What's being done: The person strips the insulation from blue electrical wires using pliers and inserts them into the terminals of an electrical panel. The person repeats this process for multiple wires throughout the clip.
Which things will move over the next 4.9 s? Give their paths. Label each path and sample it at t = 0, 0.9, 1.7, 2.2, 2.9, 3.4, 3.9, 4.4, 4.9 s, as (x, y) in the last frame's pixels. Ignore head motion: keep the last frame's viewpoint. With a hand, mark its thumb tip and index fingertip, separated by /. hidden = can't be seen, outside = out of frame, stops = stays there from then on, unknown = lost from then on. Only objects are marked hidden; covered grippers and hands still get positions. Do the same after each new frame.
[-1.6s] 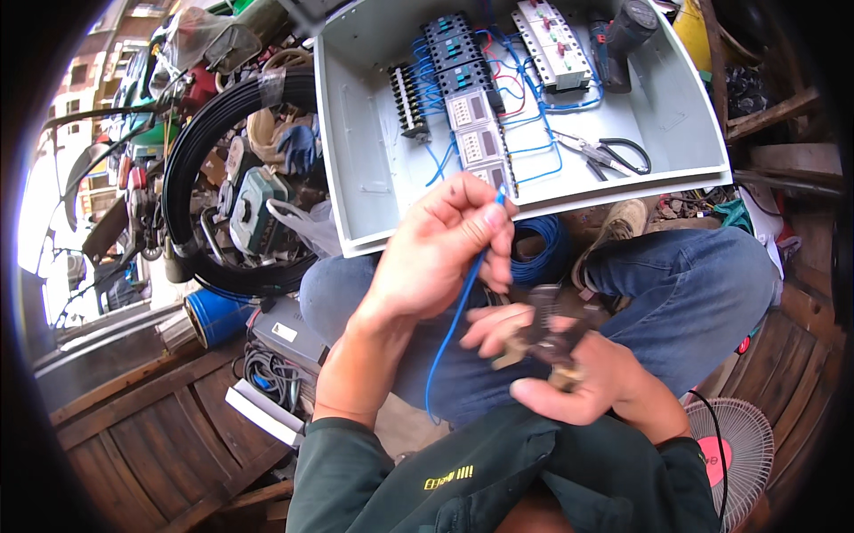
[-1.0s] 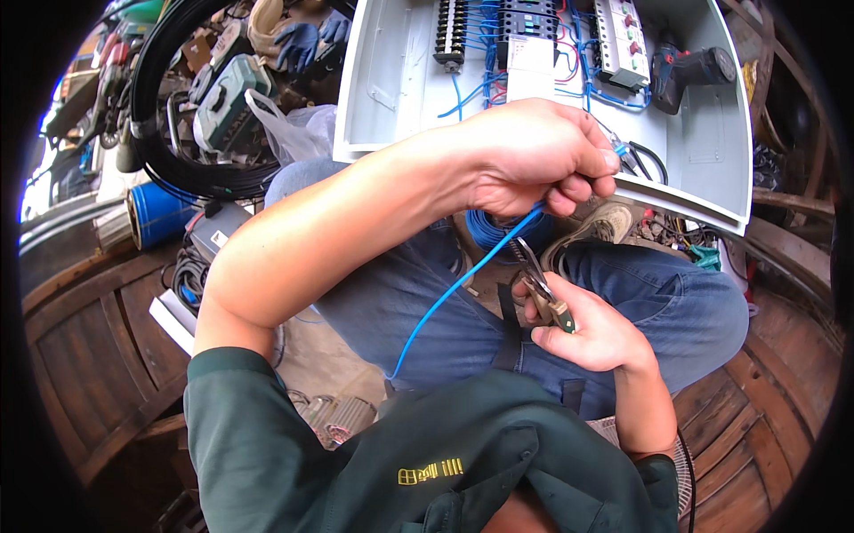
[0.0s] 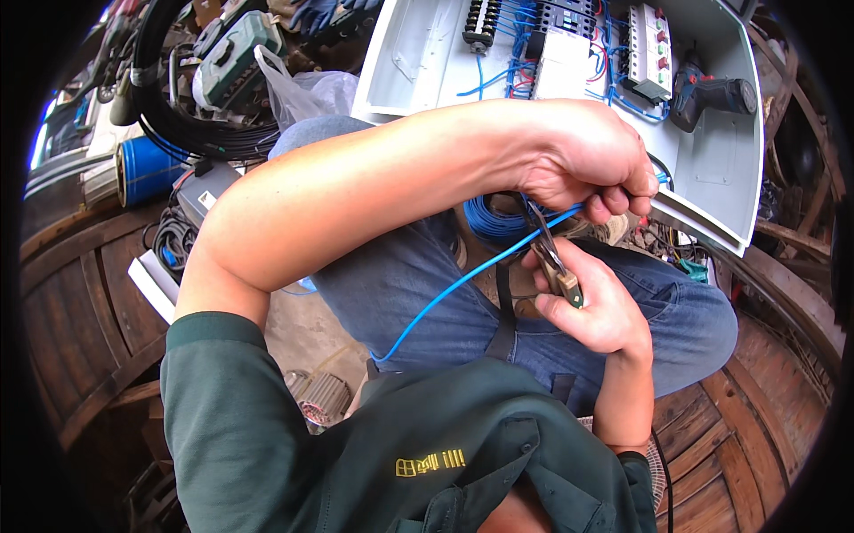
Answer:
wire stripper pliers with tan and green handles: (551, 259) (596, 263) hidden hidden (549, 447) (555, 458) (560, 468) (728, 391) (651, 284)
long blue wire: (470, 276) (319, 299) (319, 299) (319, 299) (319, 299) (319, 299) (348, 274) (364, 232) (548, 272)
short blue wire piece: (614, 195) (552, 26) (476, 20) (224, 253) hidden hidden (304, 331) (378, 270) (560, 186)
left hand: (648, 200)/(649, 198) (552, 24)/(539, 27) outside (211, 253)/(229, 260) (309, 348)/(312, 357) (334, 359)/(335, 367) (321, 340)/(313, 348) (379, 271)/(386, 234) (615, 166)/(614, 187)
right hand: (544, 305)/(534, 264) (551, 296)/(553, 258) unknown

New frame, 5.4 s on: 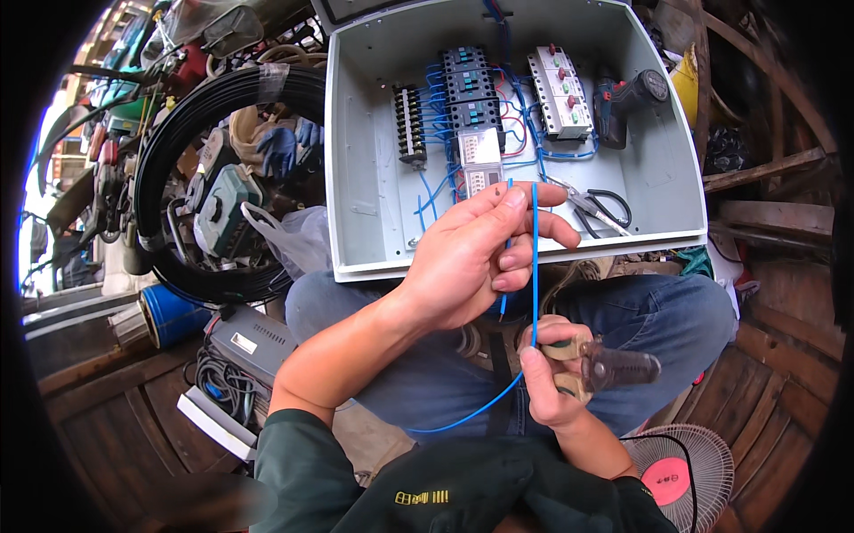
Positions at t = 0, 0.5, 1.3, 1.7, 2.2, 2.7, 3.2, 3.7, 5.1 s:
wire stripper pliers with tan and green handles: (596, 366) (588, 369) (589, 358) (571, 330) (551, 304) (549, 295) (544, 300) (543, 302) (525, 315)
long blue wire: (528, 357) (523, 360) (509, 374) (492, 365) (511, 358) (514, 358) (514, 366) (491, 381) (352, 433)
short blue wire piece: (507, 247) (511, 265) (515, 260) (495, 236) (515, 220) (520, 225) (518, 231) (519, 236) (368, 398)
left hand: (515, 184)/(555, 192) (510, 199)/(566, 196) (523, 196)/(573, 211) (514, 165)/(556, 185) (528, 157)/(574, 174) (537, 162)/(582, 182) (539, 169)/(585, 189) (536, 166)/(586, 191) (388, 415)/(378, 408)
right hand: (520, 351)/(538, 334) (521, 350)/(537, 336) (514, 352)/(530, 331) (540, 377)/(528, 328) (550, 353)/(528, 308) (561, 339)/(525, 279) (559, 342)/(532, 297) (561, 335)/(550, 313) (502, 354)/(500, 325)

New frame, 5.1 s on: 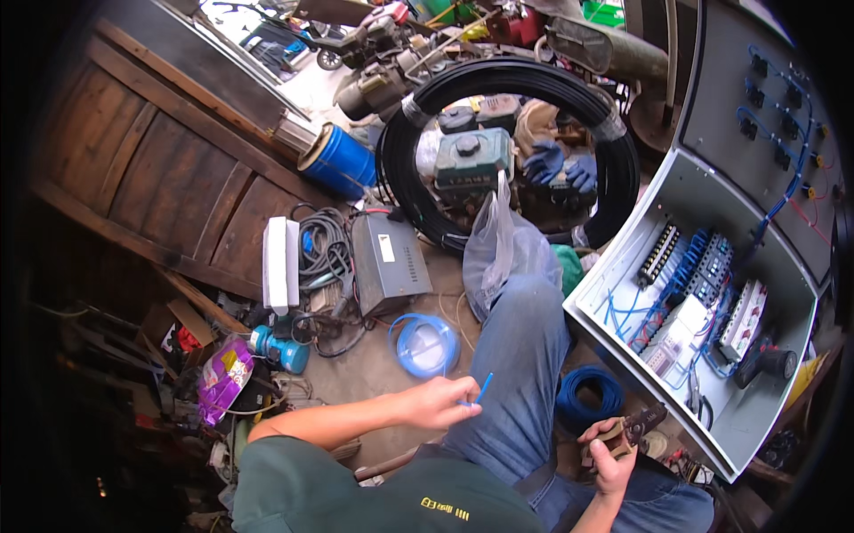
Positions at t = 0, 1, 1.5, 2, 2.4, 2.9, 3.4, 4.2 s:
wire stripper pliers with tan and green handles: (627, 433) (690, 458) (668, 440) (659, 439) (665, 447) (663, 438) (661, 443) (714, 367)
long blue wire: (460, 402) (620, 450) (648, 428) (639, 430) (636, 442) (634, 435) (637, 404) (614, 401)
short blue wire piece: (482, 389) (697, 344) (703, 327) (705, 330) (696, 325) (694, 321) (675, 273) (686, 321)
left hand: (482, 413)/(478, 402) (714, 311)/(723, 320) (703, 295)/(720, 292) (707, 298)/(724, 301) (703, 282)/(715, 301) (701, 277)/(709, 292) (673, 222)/(685, 234) (705, 234)/(718, 253)
right hand: (593, 444)/(606, 426) (665, 442)/(675, 436) (641, 428)/(645, 423) (633, 427)/(637, 422) (641, 430)/(645, 425) (636, 425)/(641, 420) (626, 443)/(642, 410) (737, 406)/(742, 356)

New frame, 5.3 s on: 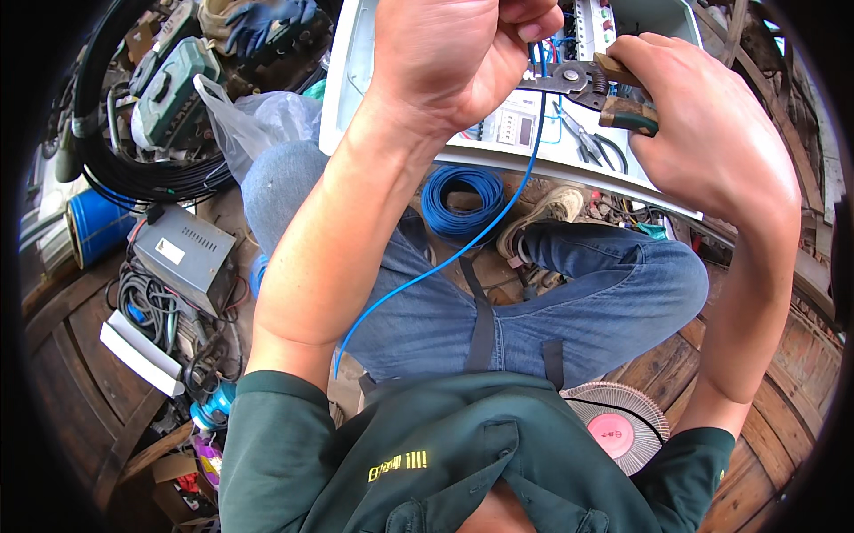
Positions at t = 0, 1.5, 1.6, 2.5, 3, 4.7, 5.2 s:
wire stripper pliers with tan and green handles: (590, 85) (608, 270) (610, 262) (608, 246) stops
long blue wire: (480, 237) (486, 300) (486, 291) (484, 268) stops
short blue wire piece: (531, 51) outside outside outside stops
left hand: outside outside/(436, 3) outside outside outside outside outside
right hand: (658, 117)/(629, 54) (595, 321)/(572, 293) (595, 302)/(572, 278) (589, 283)/(572, 265) (588, 286)/(571, 265) stops

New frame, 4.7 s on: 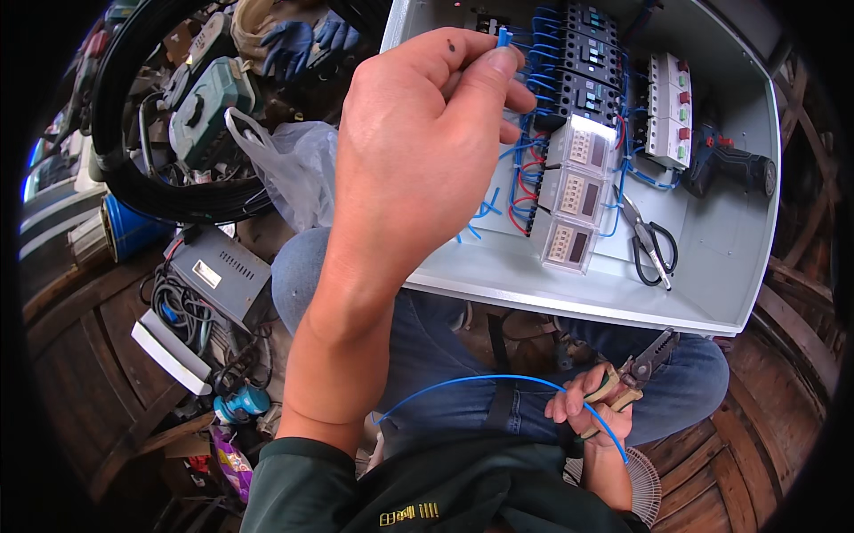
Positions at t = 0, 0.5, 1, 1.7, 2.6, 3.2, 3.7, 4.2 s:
wire stripper pliers with tan and green handles: (630, 377) (630, 375) (633, 379) (635, 382) (643, 384) (598, 362) (598, 357) (598, 352)
long blue wire: (510, 377) (510, 377) (510, 374) (486, 355) (462, 359) (531, 314) (531, 311) (487, 331)
short blue wire piece: (502, 43) (501, 42) (509, 67) (638, 277) (627, 398) (636, 371) (641, 374) (634, 305)
left hand: (507, 54)/(507, 60) (506, 57)/(511, 64) (518, 77)/(517, 79) (631, 299)/(640, 274) (622, 398)/(646, 392) (655, 357)/(683, 333) (661, 361)/(692, 330) (664, 261)/(691, 251)
right hand: (603, 412)/(590, 387) (604, 414)/(590, 387) (603, 415)/(589, 390) (603, 399)/(594, 369) (622, 383)/(593, 371) (551, 373)/(541, 352) stops

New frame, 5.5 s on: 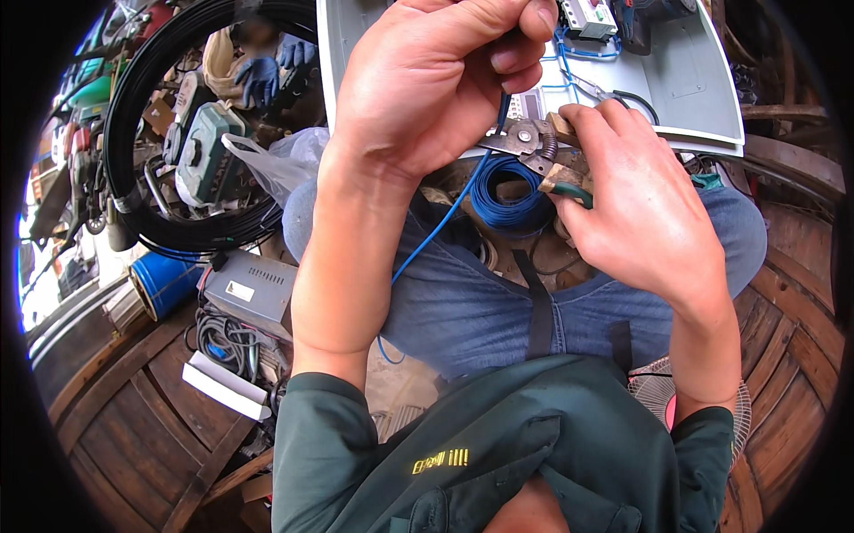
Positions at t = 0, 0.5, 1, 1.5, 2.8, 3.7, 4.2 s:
wire stripper pliers with tan and green handles: (538, 149) (535, 154) (531, 230) (538, 289) (577, 194) (584, 190) (577, 210)
long blue wire: (440, 227) (441, 223) (474, 315) (466, 325) (524, 198) (465, 238) (446, 213)
short blue wire piece: (507, 96) (502, 100) (417, 0) (399, 16) (569, 122) (555, 75) (563, 85)
left hand: outside outside (418, 3)/(427, 2) (406, 19)/(401, 18) (572, 112)/(582, 104) (560, 63)/(583, 62) (595, 58)/(607, 70)
right hand: (582, 187)/(586, 132) (583, 184)/(592, 152) (502, 280)/(500, 245) (506, 344)/(498, 320) (546, 204)/(514, 191) (551, 206)/(533, 197) (575, 254)/(569, 212)

